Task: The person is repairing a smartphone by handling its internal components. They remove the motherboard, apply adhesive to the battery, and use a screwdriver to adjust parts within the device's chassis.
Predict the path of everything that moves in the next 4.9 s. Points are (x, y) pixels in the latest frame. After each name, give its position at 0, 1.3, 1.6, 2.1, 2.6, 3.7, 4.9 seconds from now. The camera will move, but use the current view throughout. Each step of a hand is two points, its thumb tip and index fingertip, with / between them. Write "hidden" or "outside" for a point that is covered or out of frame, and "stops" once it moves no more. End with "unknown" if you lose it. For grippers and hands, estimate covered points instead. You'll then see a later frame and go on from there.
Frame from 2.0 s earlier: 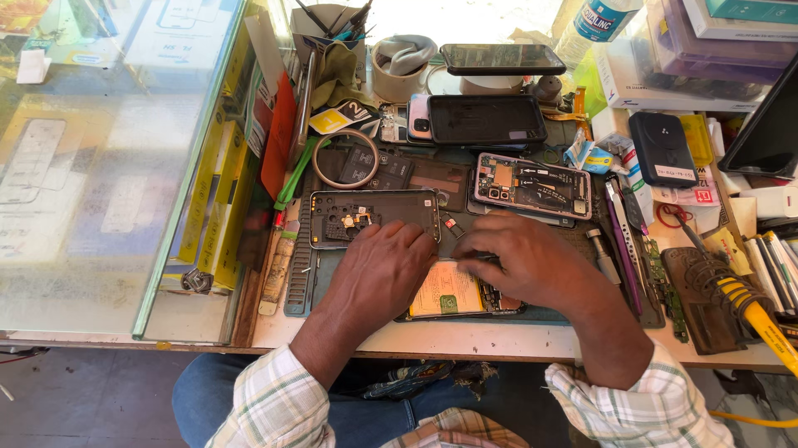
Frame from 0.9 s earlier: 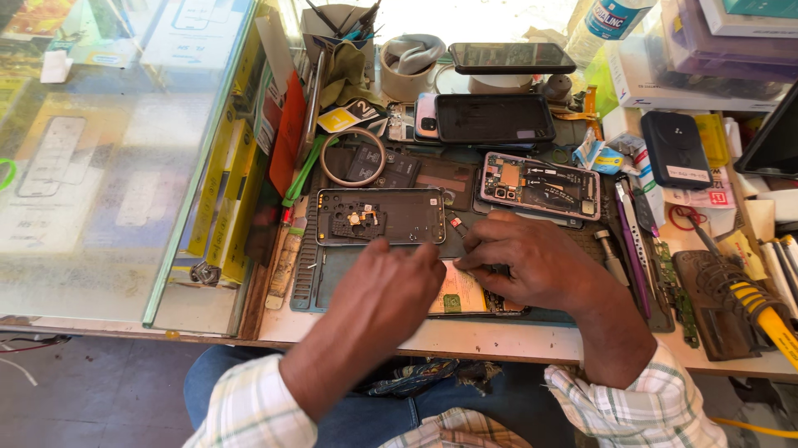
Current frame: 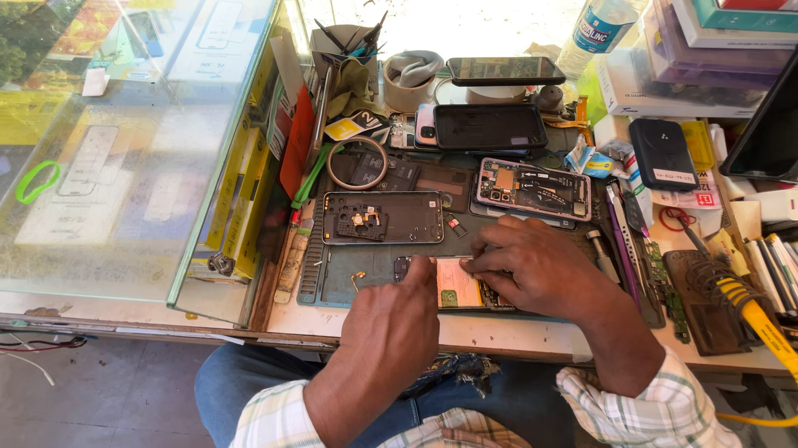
left hand: (420, 313)/(417, 308) (455, 335)/(421, 253) (447, 324)/(423, 257) (448, 321)/(421, 253) (447, 313)/(422, 252) (405, 295)/(417, 260) (421, 304)/(423, 264)
right hand: (483, 283)/(472, 273) (480, 284)/(466, 255) (499, 286)/(461, 264) (481, 284)/(463, 259) (467, 292)/(469, 263) (469, 288)/(467, 260) (471, 282)/(468, 258)

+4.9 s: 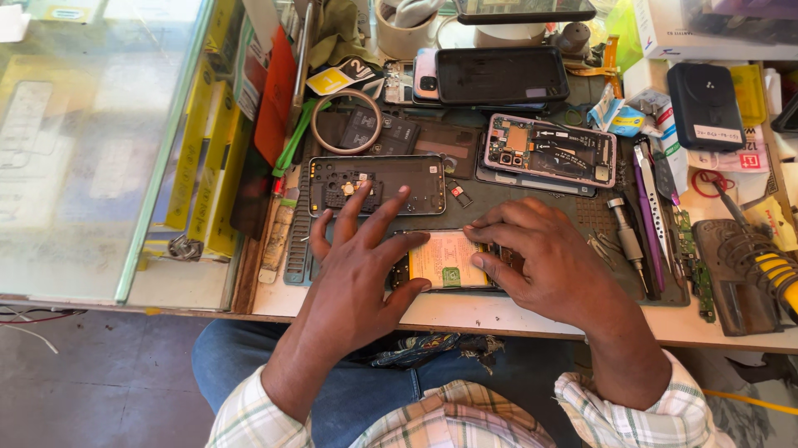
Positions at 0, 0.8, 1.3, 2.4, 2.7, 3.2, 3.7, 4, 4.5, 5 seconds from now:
open phone chassis with yellow-edged battery: (455, 260) (458, 257) (460, 258) (463, 260) (464, 261) (461, 311) (437, 314) (410, 312) stops
small motherboard with copper foil: (505, 259) (509, 258) (511, 259) (514, 265) (518, 267) (527, 296) (441, 253) (391, 252) (380, 259) (380, 263)
left hand: (421, 288)/(422, 243) (417, 287)/(424, 232) (409, 296)/(409, 217) (403, 299)/(409, 213) (412, 300)/(409, 215) (424, 319)/(440, 270) (424, 353)/(420, 318) (411, 351)/(404, 311) (414, 353)/(401, 305) (418, 357)/(400, 307)
right hand: (476, 263)/(473, 236) (488, 283)/(471, 228) (487, 298)/(469, 216) (489, 301)/(482, 224) (489, 298)/(478, 221) (506, 348)/(478, 254) (493, 336)/(530, 251) (476, 383)/(465, 330) (464, 382)/(458, 340) (463, 372)/(459, 347)

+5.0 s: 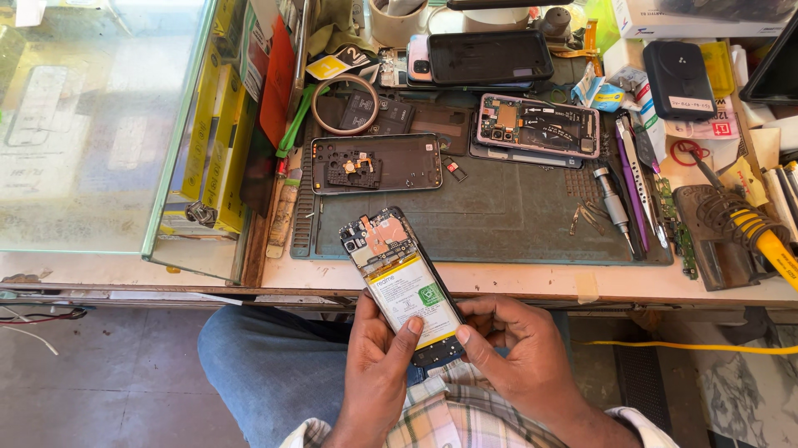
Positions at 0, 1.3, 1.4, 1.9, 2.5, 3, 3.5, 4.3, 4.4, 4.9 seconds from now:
open phone chassis with yellow-edged battery: (404, 287) (411, 293) (411, 294) (440, 320) (441, 324) (433, 323) (429, 320) (415, 309) stops
small motherboard with copper foil: (379, 236) (391, 243) (391, 244) (442, 263) (445, 268) (438, 267) (431, 264) (408, 254) (407, 253) (413, 258)
left hand: (418, 321)/(400, 278) (423, 330)/(396, 286) (423, 331)/(391, 284) (433, 352)/(422, 296) (433, 355)/(421, 298) (434, 349)/(424, 297) (437, 344)/(417, 293) (427, 333)/(406, 293) stops
right hand: (461, 334)/(457, 313) (466, 325)/(468, 320) (469, 325)/(469, 321) (471, 261)/(465, 239) (484, 261)/(475, 249) (474, 260)/(465, 247) (462, 256)/(451, 235) (463, 376)/(449, 317) stops

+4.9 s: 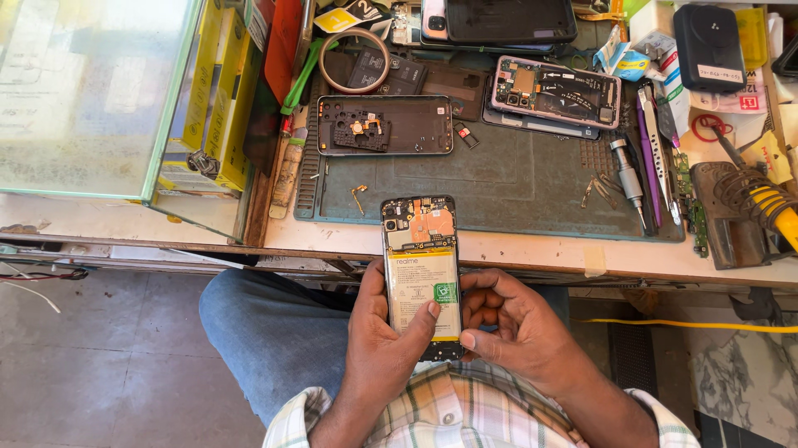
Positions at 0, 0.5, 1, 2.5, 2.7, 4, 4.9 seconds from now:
open phone chassis with yellow-edged battery: (423, 279) (427, 282) (434, 293) (446, 308) (444, 307) (451, 269) (468, 195)
small motherboard with copper foil: (420, 223) (426, 227) (436, 235) (459, 261) (457, 260) (475, 224) (537, 173)
left hand: (434, 303)/(410, 259) (437, 307)/(412, 259) (445, 320)/(425, 273) (474, 347)/(444, 293) (472, 344)/(442, 291) (476, 308)/(434, 264) (471, 241)/(448, 183)
right hand: (463, 340)/(453, 291) (468, 316)/(461, 295) (475, 298)/(468, 301) (488, 305)/(484, 237) (486, 305)/(483, 238) (495, 256)/(518, 219) (542, 199)/(567, 152)

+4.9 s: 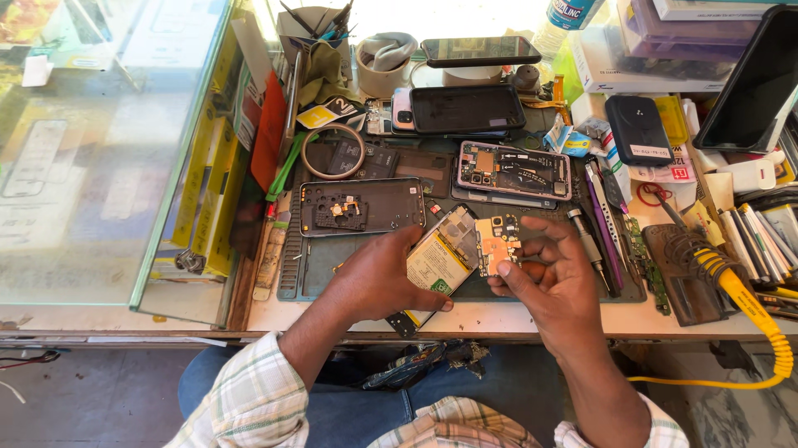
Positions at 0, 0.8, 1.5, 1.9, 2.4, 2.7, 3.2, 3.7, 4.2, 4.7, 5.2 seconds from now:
open phone chassis with yellow-edged battery: (439, 268) (448, 260) (449, 255) (450, 254) (450, 253) (450, 255) (447, 256) (442, 259) (436, 257) stops
small motherboard with copper foil: (499, 245) (506, 279) (503, 289) (504, 289) (503, 288) (503, 290) (505, 290) (508, 290) (511, 291) (509, 288) (504, 274)
left hand: (444, 312)/(421, 257) (442, 306)/(428, 248) (439, 300)/(429, 220) (439, 294)/(430, 216) (435, 291)/(428, 235) (438, 294)/(437, 224) (434, 290)/(430, 219) (422, 309)/(400, 234) (415, 302)/(398, 233) stops
right hand: (505, 269)/(523, 226) (501, 310)/(511, 276) (488, 315)/(499, 294) (486, 319)/(501, 302) (490, 317)/(503, 306) (487, 321)/(498, 317) (485, 321)/(503, 302) (488, 313)/(525, 260) (492, 313)/(530, 246) (490, 316)/(547, 236) (495, 303)/(538, 217)

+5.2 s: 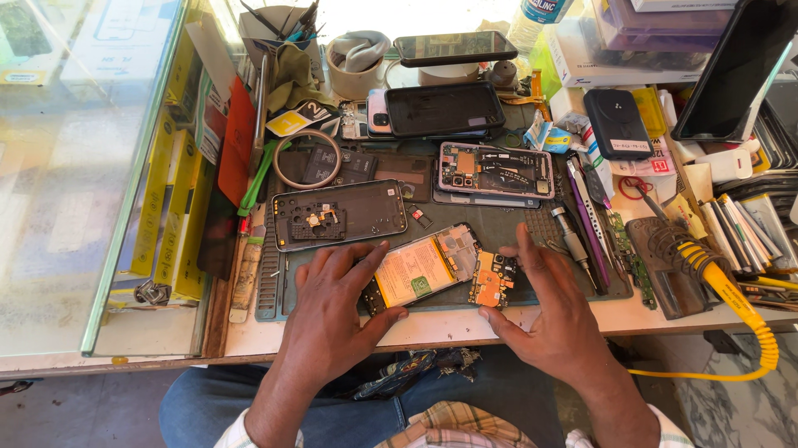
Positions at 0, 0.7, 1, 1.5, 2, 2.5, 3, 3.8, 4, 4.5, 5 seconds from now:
right hand: (484, 311)/(525, 222) (481, 308)/(504, 223) (477, 309)/(497, 224) (576, 233)/(572, 213) (549, 249)/(552, 235) (548, 241)/(552, 236) (547, 242)/(557, 235) (534, 227)/(532, 203) (523, 232)/(516, 220) (487, 220)/(478, 208) (464, 220)/(452, 214)

